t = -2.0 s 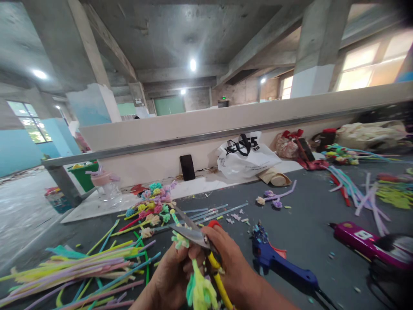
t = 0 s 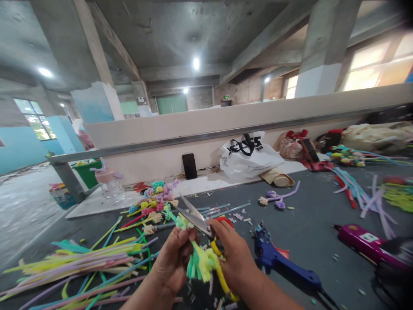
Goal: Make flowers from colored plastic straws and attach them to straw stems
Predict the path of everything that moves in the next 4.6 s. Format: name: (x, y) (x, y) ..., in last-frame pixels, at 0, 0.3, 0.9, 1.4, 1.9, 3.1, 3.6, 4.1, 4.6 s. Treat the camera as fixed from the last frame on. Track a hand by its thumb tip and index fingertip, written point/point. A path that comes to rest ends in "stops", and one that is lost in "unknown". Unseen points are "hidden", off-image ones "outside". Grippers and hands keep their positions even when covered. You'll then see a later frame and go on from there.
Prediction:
scissors with yellow and red handles: (209, 232) (212, 234) (208, 236) (210, 231) (209, 231) (232, 216) (230, 217) (232, 218) (228, 218)
pale green straw flower with stem: (181, 221) (184, 219) (176, 222) (172, 239) (173, 244) (185, 215) (195, 221) (169, 213) (170, 216)
bunch of yellow and green straw flowers: (201, 262) (203, 260) (200, 224) (210, 220) (211, 219) (206, 234) (208, 245) (213, 242) (212, 248)
left hand: (189, 230)/(188, 236) (188, 227)/(190, 237) (182, 213)/(180, 218) (191, 224)/(190, 225) (194, 227)/(192, 226) (185, 221)/(190, 222) (194, 227)/(198, 229) (201, 239)/(205, 223) (212, 249)/(209, 233)
right hand: (218, 252)/(204, 228) (214, 250)/(204, 228) (213, 253)/(204, 225) (218, 253)/(206, 223) (217, 253)/(206, 225) (219, 220)/(219, 205) (219, 228)/(219, 207) (222, 225)/(219, 205) (219, 227)/(216, 209)

